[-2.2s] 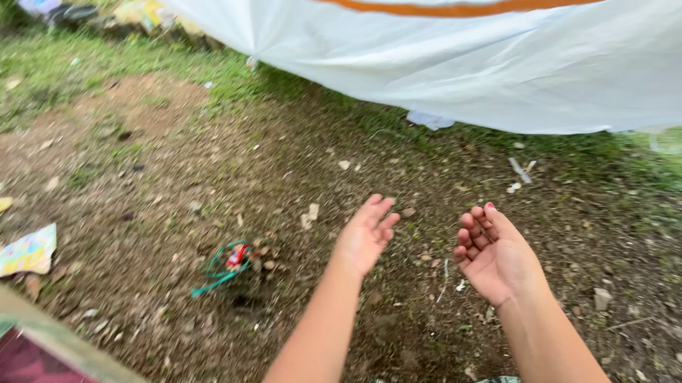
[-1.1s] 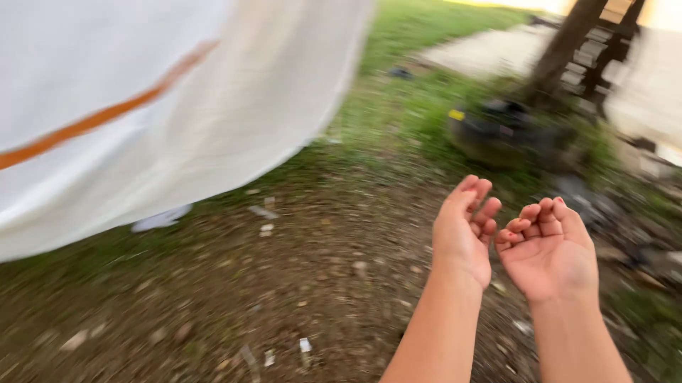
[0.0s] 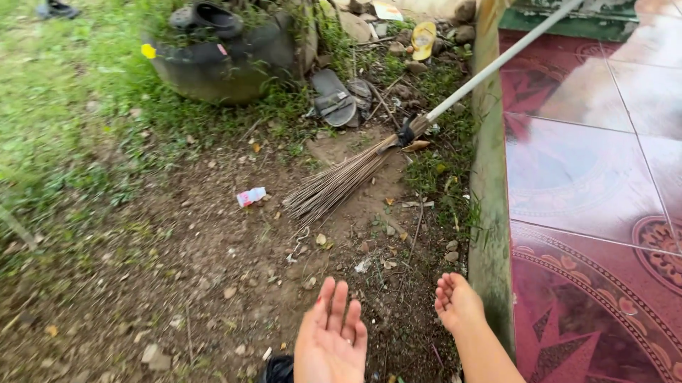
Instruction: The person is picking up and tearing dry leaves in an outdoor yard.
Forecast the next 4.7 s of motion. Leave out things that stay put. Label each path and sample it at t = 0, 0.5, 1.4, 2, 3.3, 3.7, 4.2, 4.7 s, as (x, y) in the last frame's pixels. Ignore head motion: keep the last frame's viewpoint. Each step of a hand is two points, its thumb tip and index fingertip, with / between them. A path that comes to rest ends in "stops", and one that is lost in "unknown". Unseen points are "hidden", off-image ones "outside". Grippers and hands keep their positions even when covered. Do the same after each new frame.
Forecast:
small tan dry leaf: hidden hidden (398, 248) (406, 242) (332, 235) outside hidden hidden
left hand: (317, 303)/(329, 283) (337, 301)/(346, 288) (328, 303)/(334, 289) (328, 308)/(333, 297) (278, 303)/(284, 284) outside unknown
right hand: (452, 275)/(444, 278) (409, 276)/(409, 277) (398, 247)/(399, 243) (410, 243)/(409, 239) (333, 243)/(337, 240) outside unknown

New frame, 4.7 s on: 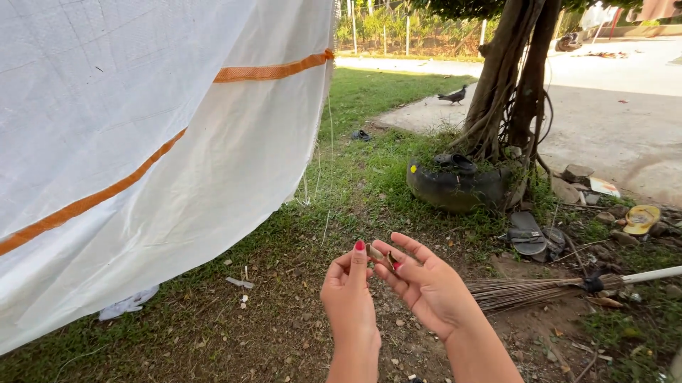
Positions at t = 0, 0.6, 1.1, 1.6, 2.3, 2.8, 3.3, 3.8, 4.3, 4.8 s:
small tan dry leaf: (379, 255) (374, 256) (390, 255) (398, 257) (410, 257) (420, 269) (424, 267) (429, 266) (433, 264) (435, 262)
left hand: (357, 249)/(365, 253) (364, 249)/(367, 258) (381, 252)/(385, 260) (383, 254)/(388, 258) (377, 257)/(385, 254) (371, 257)/(378, 252) (378, 258)/(355, 236) (379, 259)/(359, 238) (381, 255)/(382, 253) (371, 256)/(387, 243)
right hand: (399, 258)/(393, 238) (380, 260)/(375, 249) (396, 257)/(390, 257) (408, 253)/(395, 257) (417, 247)/(402, 246) (431, 243)/(414, 239) (455, 222)/(450, 270) (467, 224)/(453, 262) (474, 235)/(440, 236) (488, 231)/(435, 216)

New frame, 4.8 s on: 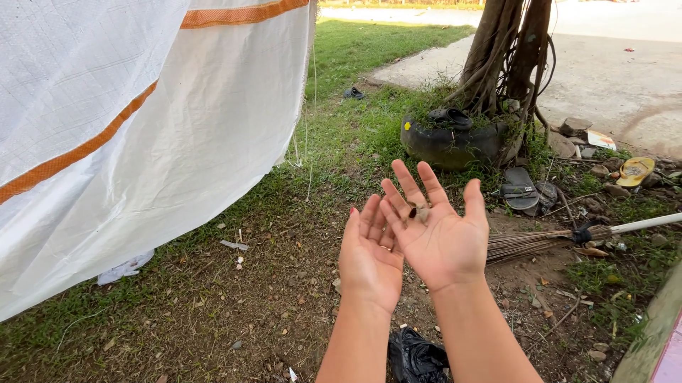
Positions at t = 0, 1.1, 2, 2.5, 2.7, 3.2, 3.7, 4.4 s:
small tan dry leaf: (420, 214) (335, 240) (324, 245) (332, 242) (336, 244) (361, 246) (394, 248) (384, 230)
left hand: (355, 210)/(372, 198) (280, 222)/(310, 187) (280, 220)/(300, 199) (282, 215)/(304, 194) (290, 217)/(313, 197) (317, 216)/(342, 197) (330, 212)/(351, 194) (351, 236)/(372, 225)
right hand: (476, 179)/(421, 166) (471, 195)/(451, 180) (460, 189)/(430, 173) (442, 191)/(408, 175) (444, 192)/(410, 175) (404, 196)/(391, 178) (413, 215)/(391, 216) (416, 193)/(390, 186)

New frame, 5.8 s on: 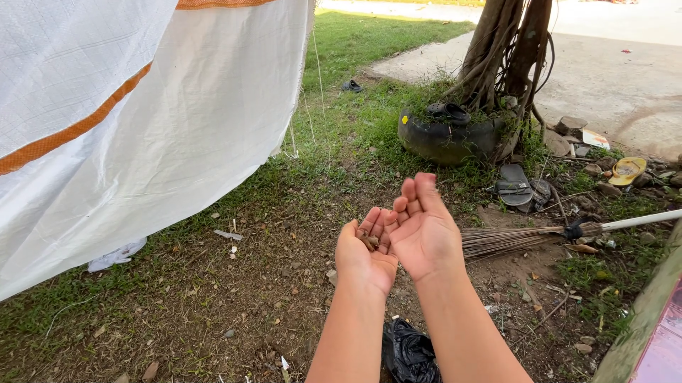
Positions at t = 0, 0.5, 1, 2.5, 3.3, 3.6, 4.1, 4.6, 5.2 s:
small tan dry leaf: (369, 242) (346, 227) (343, 223) (353, 209) (372, 188) (366, 191) (295, 197) (107, 347) outside
left hand: (353, 222)/(376, 211) (315, 212)/(347, 189) (307, 208)/(347, 182) (320, 201)/(355, 186) (369, 202)/(368, 196) (364, 202)/(364, 198) (296, 210)/(297, 204) (110, 365)/(119, 350) outside
right hand: (428, 180)/(422, 181) (380, 215)/(373, 194) (359, 223)/(354, 197) (362, 212)/(359, 200) (382, 199)/(395, 179) (376, 202)/(388, 184) (343, 205)/(339, 201) (228, 251)/(221, 249) outside

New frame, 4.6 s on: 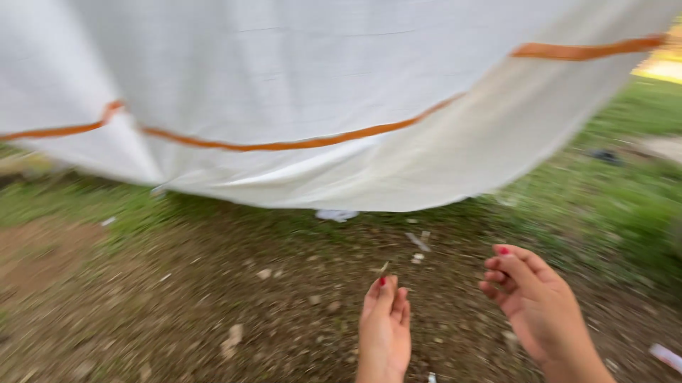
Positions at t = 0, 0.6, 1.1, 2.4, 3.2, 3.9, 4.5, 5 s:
small tan dry leaf: (384, 270) (162, 382) outside hidden hidden hidden hidden hidden
left hand: (383, 283)/(386, 277) outside outside (307, 376)/(299, 374) (669, 295)/(666, 294) (645, 314)/(661, 322) outside outside
right hand: (513, 254)/(501, 250) (328, 289)/(319, 299) (365, 287)/(357, 295) (443, 280)/(440, 297) outside outside outside outside

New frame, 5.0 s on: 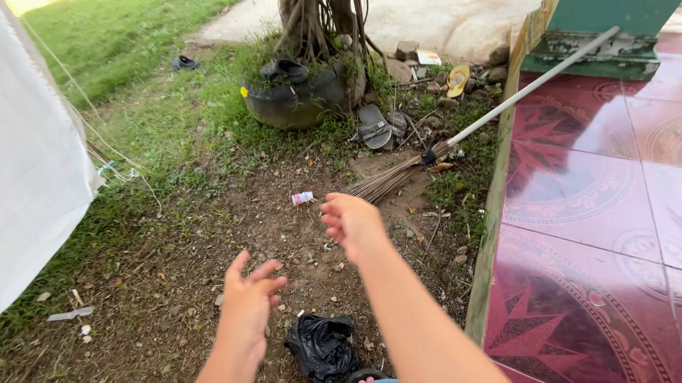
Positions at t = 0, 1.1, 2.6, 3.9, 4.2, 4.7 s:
reddish-brown dry leaf: hidden (391, 248) (299, 202) (140, 258) (146, 254) (166, 251)
left hand: (267, 271)/(254, 255) (189, 294)/(193, 291) (145, 280)/(154, 270) (140, 290)/(154, 276) (142, 283)/(154, 275) (162, 276)/(171, 270)
right hand: (331, 200)/(326, 199) (388, 254)/(396, 246) (304, 207)/(301, 213) (157, 268)/(152, 259) (172, 264)/(163, 250) (191, 252)/(194, 231)

